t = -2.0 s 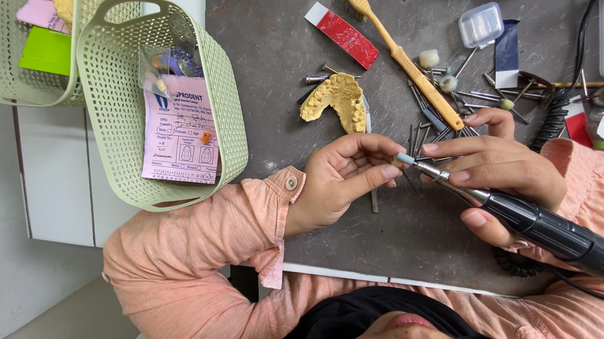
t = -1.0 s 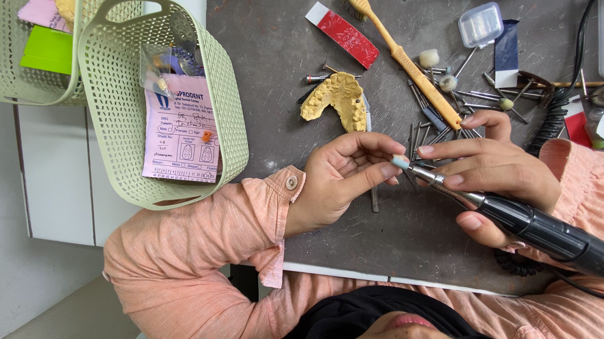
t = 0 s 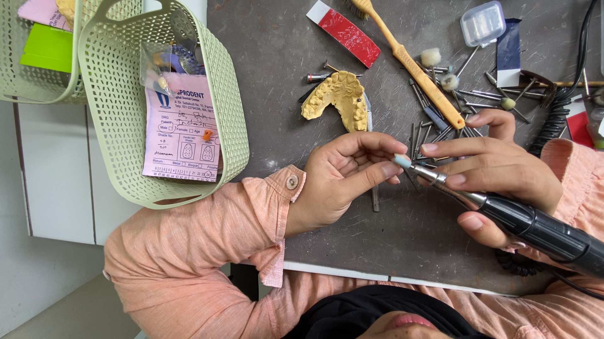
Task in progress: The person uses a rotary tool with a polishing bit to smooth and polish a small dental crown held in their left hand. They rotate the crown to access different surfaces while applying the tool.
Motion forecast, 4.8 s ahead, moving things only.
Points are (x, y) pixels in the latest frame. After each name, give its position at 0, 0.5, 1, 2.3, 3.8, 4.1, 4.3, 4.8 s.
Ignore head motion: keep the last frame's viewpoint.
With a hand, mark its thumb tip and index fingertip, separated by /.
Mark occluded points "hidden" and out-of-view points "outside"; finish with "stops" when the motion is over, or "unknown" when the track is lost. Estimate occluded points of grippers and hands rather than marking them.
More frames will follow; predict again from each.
black and silver rotary handpiece: (505, 212) (515, 207) (512, 208) (515, 206) (514, 206) (521, 210) (509, 224) (512, 204)
right hand: (456, 219)/(450, 185) (468, 208)/(474, 171) (465, 211)/(469, 176) (467, 204)/(470, 167) (469, 207)/(474, 168) (475, 213)/(480, 170) (467, 237)/(461, 198) (460, 206)/(465, 163)

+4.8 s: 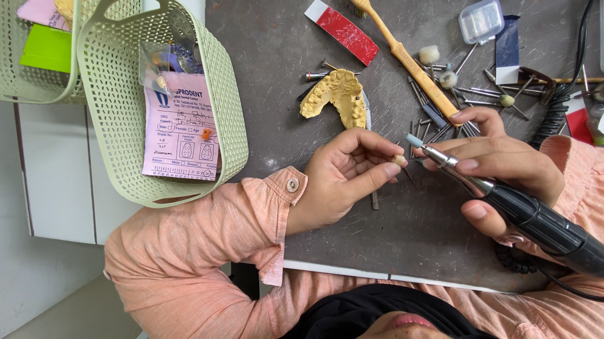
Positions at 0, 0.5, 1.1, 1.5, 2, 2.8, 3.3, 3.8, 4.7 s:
black and silver rotary handpiece: (510, 202) (504, 207) (506, 208) (507, 207) (504, 210) (518, 206) (508, 208) (500, 213) (504, 210)
right hand: (458, 205)/(463, 162) (461, 212)/(461, 175) (462, 215)/(460, 176) (462, 212)/(460, 174) (460, 214)/(456, 179) (471, 207)/(478, 167) (462, 209)/(466, 173) (455, 216)/(452, 182) (459, 218)/(455, 179)

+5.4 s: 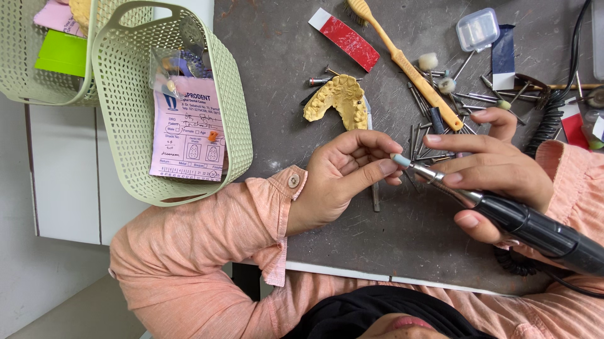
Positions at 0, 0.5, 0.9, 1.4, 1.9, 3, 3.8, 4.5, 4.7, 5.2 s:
black and silver rotary handpiece: (499, 211) (505, 206) (501, 209) (505, 207) (499, 213) (498, 212) (511, 203) (510, 204) (509, 206) (507, 208)
right hand: (457, 216)/(453, 179) (462, 210)/(467, 173) (456, 213)/(452, 177) (462, 212)/(460, 175) (455, 222)/(451, 185) (452, 218)/(447, 183) (466, 205)/(468, 170) (467, 207)/(468, 171) (466, 207)/(468, 172) (463, 208)/(462, 175)

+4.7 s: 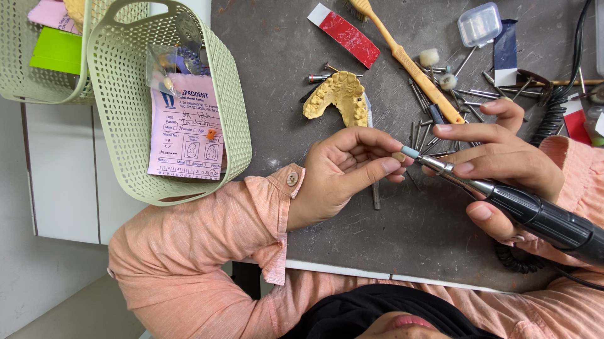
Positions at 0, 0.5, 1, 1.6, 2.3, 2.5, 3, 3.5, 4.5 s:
right hand: (467, 204)/(468, 168) (464, 205)/(463, 171) (462, 207)/(462, 172) (461, 213)/(458, 177) (466, 207)/(466, 172) stops

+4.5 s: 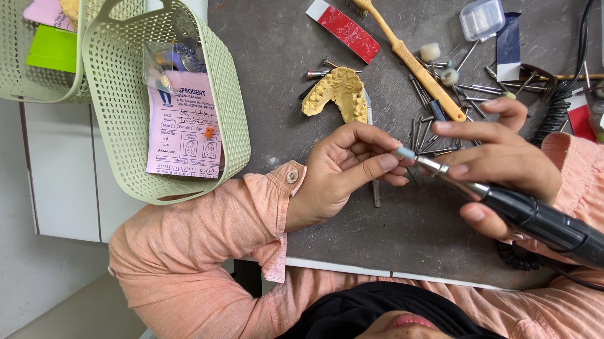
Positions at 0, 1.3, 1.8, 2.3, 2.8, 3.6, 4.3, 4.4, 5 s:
left hand: (386, 161)/(392, 146) (386, 160)/(393, 144) (385, 161)/(393, 142) (387, 164)/(392, 148) (386, 163)/(396, 138) (389, 165)/(403, 145) (389, 165)/(402, 150) (390, 164)/(404, 149) (389, 164)/(401, 143)

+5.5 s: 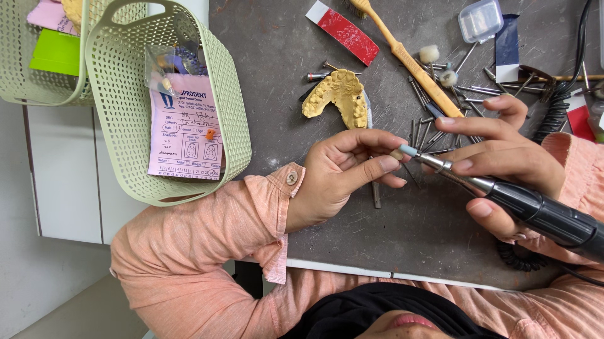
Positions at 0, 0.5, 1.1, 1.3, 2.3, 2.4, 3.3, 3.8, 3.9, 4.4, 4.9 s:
black and silver rotary handpiece: (512, 199) (512, 200) (511, 199) (514, 195) (509, 198) (508, 197) (517, 194) (507, 199) (506, 200) (500, 207) (516, 192)
right hand: (468, 204)/(468, 167) (469, 203)/(467, 167) (467, 202)/(467, 166) (469, 200)/(471, 162) (462, 200)/(461, 164) (465, 200)/(463, 165) (469, 196)/(473, 160) (463, 204)/(461, 167) (463, 204)/(462, 167) (454, 214)/(450, 182) (471, 194)/(476, 155)

